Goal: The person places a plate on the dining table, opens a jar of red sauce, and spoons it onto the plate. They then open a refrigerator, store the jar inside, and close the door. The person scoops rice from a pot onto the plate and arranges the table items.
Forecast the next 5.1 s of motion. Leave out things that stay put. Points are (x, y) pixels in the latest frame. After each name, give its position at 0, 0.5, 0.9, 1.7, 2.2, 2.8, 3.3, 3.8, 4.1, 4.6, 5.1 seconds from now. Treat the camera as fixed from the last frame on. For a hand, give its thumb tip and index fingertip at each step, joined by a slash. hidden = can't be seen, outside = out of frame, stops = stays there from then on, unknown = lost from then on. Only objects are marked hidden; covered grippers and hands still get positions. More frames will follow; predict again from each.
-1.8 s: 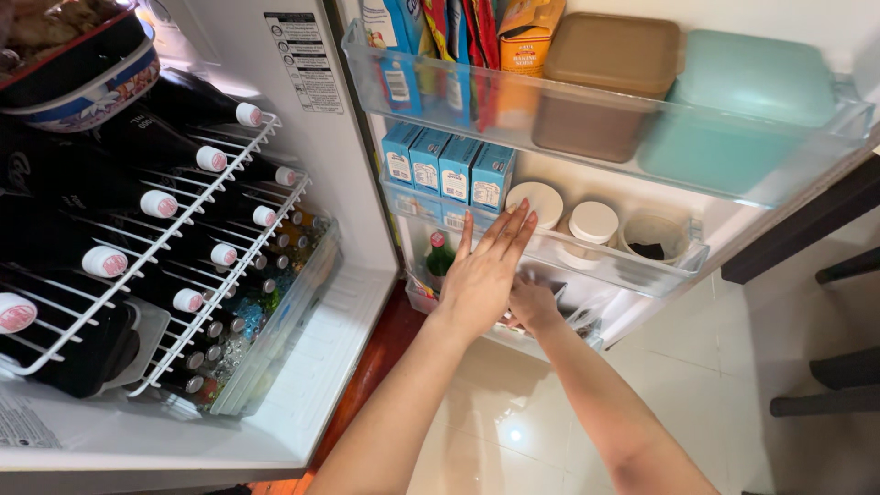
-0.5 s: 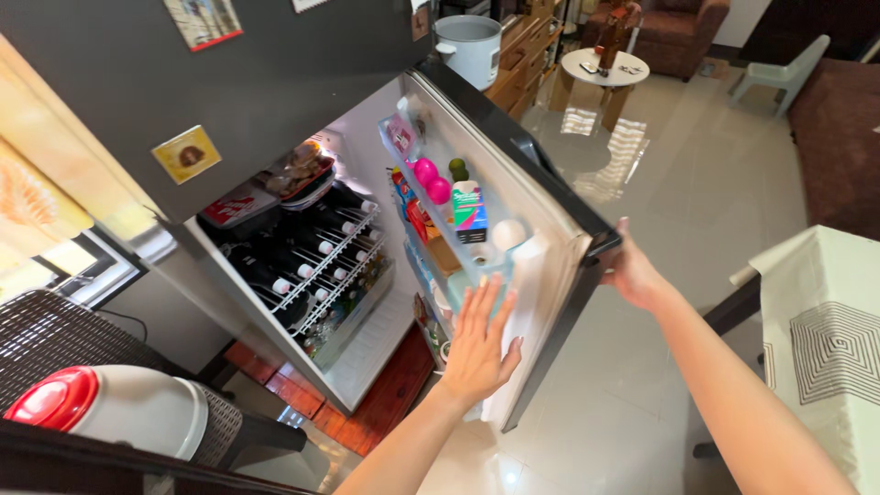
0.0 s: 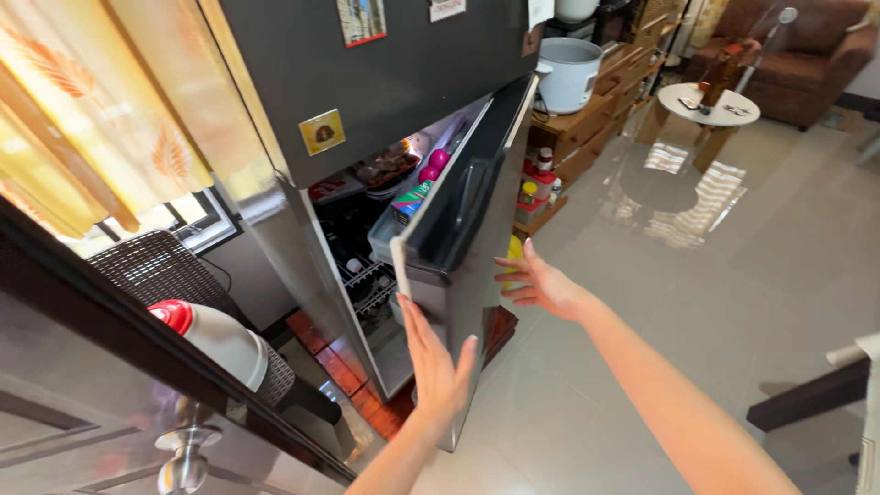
dark gray refrigerator door: (467, 247) (416, 277) (416, 277) hidden hidden hidden hidden hidden hidden hidden hidden
left hand: (474, 341)/(410, 302) (364, 300)/(303, 280) (360, 295)/(310, 270) outside outside outside outside outside outside outside unknown
right hand: (528, 240)/(496, 261) (529, 265)/(483, 284) (561, 270)/(512, 289) outside outside outside outside outside outside outside unknown

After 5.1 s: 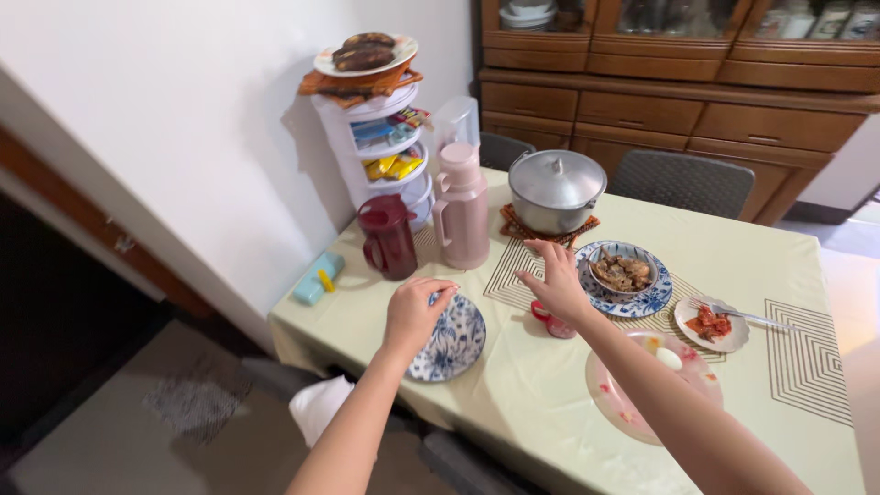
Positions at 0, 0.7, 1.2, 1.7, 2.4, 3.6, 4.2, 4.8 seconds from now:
pink cutlery holder: (458, 169) (458, 169) (458, 169) (458, 169) (456, 166) (500, 110) (491, 234) (490, 260)
translucent cutlery holder cover: (457, 124) (457, 124) (457, 124) (457, 124) (450, 134) (502, 48) (496, 178) (491, 222)
pink thermos: (462, 206) (452, 203) (430, 200) stops
left hand: (454, 291)/(452, 287) (384, 224)/(347, 186) (389, 219)/(368, 171) (482, 147)/(466, 144) (469, 168)/(432, 167) (515, 112)/(482, 96) (484, 246)/(467, 208) (486, 283)/(472, 242)
right hand: (519, 276)/(529, 244) (449, 224)/(471, 185) (421, 217)/(445, 190) (504, 175)/(506, 151) (532, 170)/(538, 159) (540, 103)/(592, 52) (527, 211)/(528, 186) (515, 253)/(512, 223)

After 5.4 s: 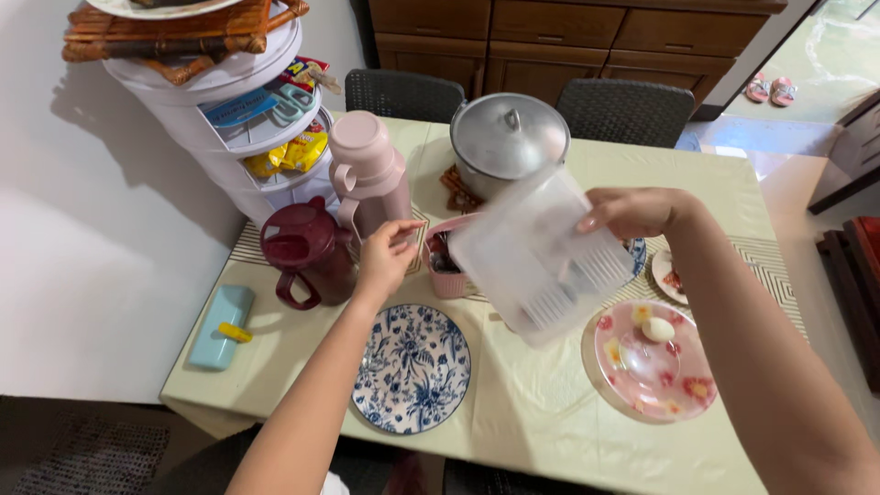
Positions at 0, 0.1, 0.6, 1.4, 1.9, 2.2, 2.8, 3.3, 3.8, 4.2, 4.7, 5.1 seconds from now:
translucent cutlery holder cover: (542, 254) (542, 342) (532, 405) (527, 396) stops
metal fork: hidden hidden hidden hidden hidden (470, 200) (403, 192) (416, 194) (547, 209) (653, 293) (688, 402) (674, 385)
metal spoon: hidden hidden hidden hidden hidden hidden hidden (478, 206) (571, 203) (660, 274) (690, 390) (679, 377)
left hand: (418, 244)/(422, 222) (426, 242)/(429, 234) (449, 256)/(446, 254) (423, 233)/(424, 233) (433, 227)/(432, 226) (472, 210)/(465, 198) (403, 208)/(418, 224) (417, 210)/(432, 216) (548, 206)/(566, 215) (651, 269)/(662, 278) (630, 320)/(634, 315) (596, 299)/(603, 300)
right hand: (576, 231)/(547, 225) (547, 299)/(545, 291) (492, 362)/(516, 346) (483, 232)/(483, 223) (488, 234)/(496, 230) (476, 174)/(492, 175) (469, 229)/(488, 230) (489, 184)/(488, 172) (601, 163)/(611, 156) (673, 303)/(658, 301) (686, 414)/(674, 415) (677, 406)/(673, 413)

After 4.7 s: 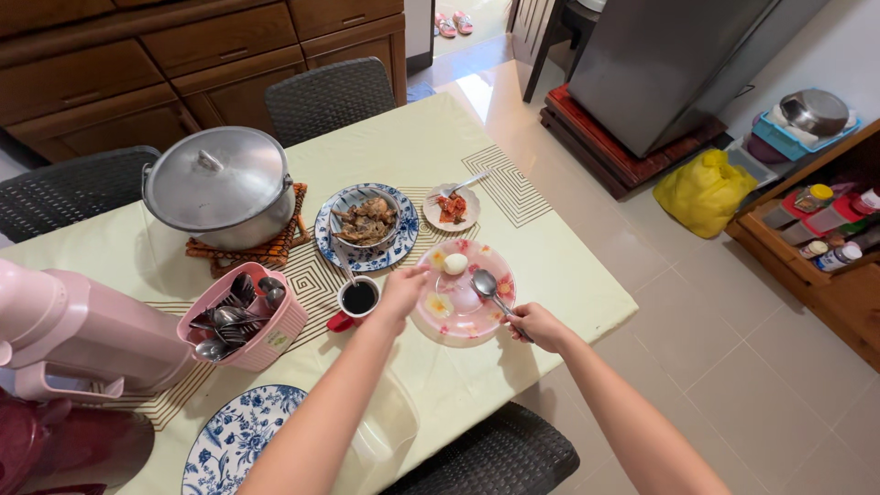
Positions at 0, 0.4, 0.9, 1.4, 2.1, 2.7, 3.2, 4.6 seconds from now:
pink cutlery holder: (247, 322) (247, 322) (247, 322) (247, 322) (247, 322) (233, 335) (240, 335) (227, 301)
translucent cutlery holder cover: (385, 419) (385, 419) (385, 419) (360, 379) (99, 313) (151, 309) (160, 297) (158, 263)
metal fork: (503, 308) (493, 298) (489, 301) (484, 324) (484, 324) (484, 324) hidden hidden
left hand: (426, 277)/(430, 269) (390, 279)/(397, 275) (331, 345)/(332, 341) (306, 355)/(313, 347) (119, 341)/(137, 317) (197, 349)/(107, 297) (190, 344)/(126, 298) (64, 288)/(117, 277)
right hand: (509, 316)/(503, 324) (505, 312)/(506, 319) (498, 312)/(512, 293) (428, 326)/(435, 332) (214, 330)/(63, 227) (210, 316)/(62, 272) (212, 307)/(99, 257) (212, 199)/(208, 237)

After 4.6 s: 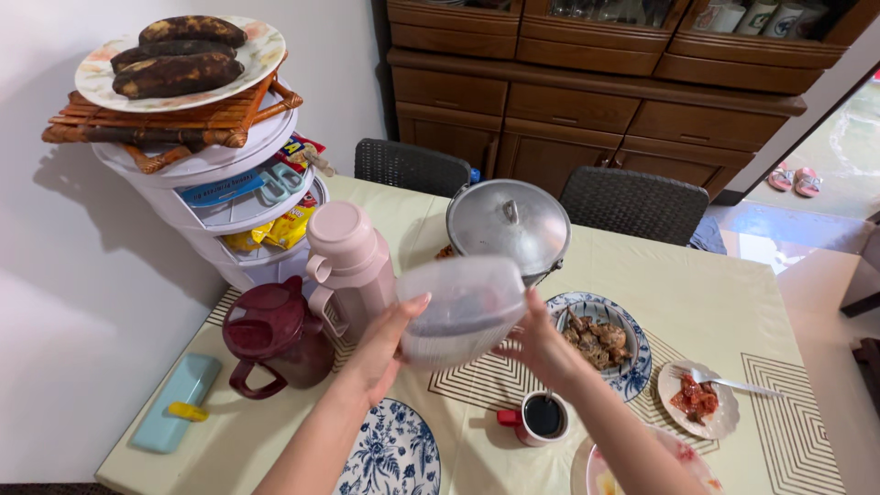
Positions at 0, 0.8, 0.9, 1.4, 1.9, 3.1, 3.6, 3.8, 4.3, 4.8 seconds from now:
pink cutlery holder: (465, 352) (407, 221) (401, 229) (392, 227) (390, 241) stops
translucent cutlery holder cover: (461, 305) (404, 162) (396, 177) (379, 181) (374, 188) stops
aluminum pot lid: (509, 224) (509, 224) (509, 224) (509, 224) (507, 220) (595, 214) (631, 302) stops
left hand: (418, 302)/(429, 295) (403, 173)/(366, 209) (398, 180)/(364, 216) (377, 179)/(363, 217) (399, 238)/(408, 247) (470, 257)/(460, 262) (480, 261)/(464, 260) (476, 263)/(467, 259) (469, 253)/(449, 240) (468, 251)/(443, 234)
right hand: (537, 291)/(493, 299) (437, 118)/(411, 145) (425, 132)/(407, 159) (414, 151)/(425, 164) (508, 204)/(509, 201) (616, 184)/(626, 198) (644, 275)/(653, 288) (642, 279)/(648, 291) (601, 214)/(601, 201) (519, 240)/(506, 234)

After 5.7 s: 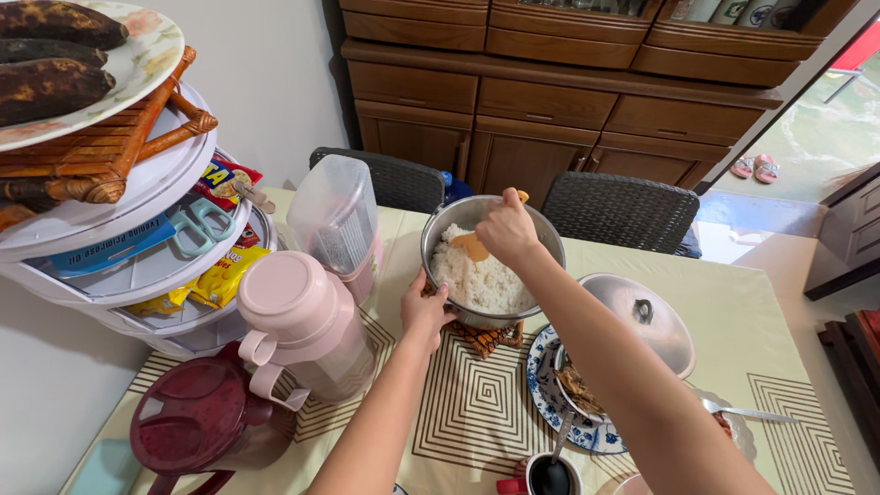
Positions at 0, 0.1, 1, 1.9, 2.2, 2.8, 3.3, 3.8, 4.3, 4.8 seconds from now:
orange rice paddle: (478, 239) (469, 246) (515, 273) (535, 256) (619, 297) outside outside outside outside outside
scoop of white rice: hidden hidden (482, 284) (501, 248) (573, 286) outside outside outside outside outside
left hand: (446, 289)/(427, 265) (446, 289)/(427, 266) (447, 287)/(428, 267) (431, 256)/(438, 244) (480, 270)/(522, 260) (668, 410)/(682, 429) outside/(643, 489) outside/(617, 478) outside/(615, 474) outside
right hand: (488, 235)/(497, 243) (473, 246)/(484, 248) (499, 288)/(497, 294) (541, 257)/(536, 260) (624, 302)/(626, 318) outside outside outside outside outside

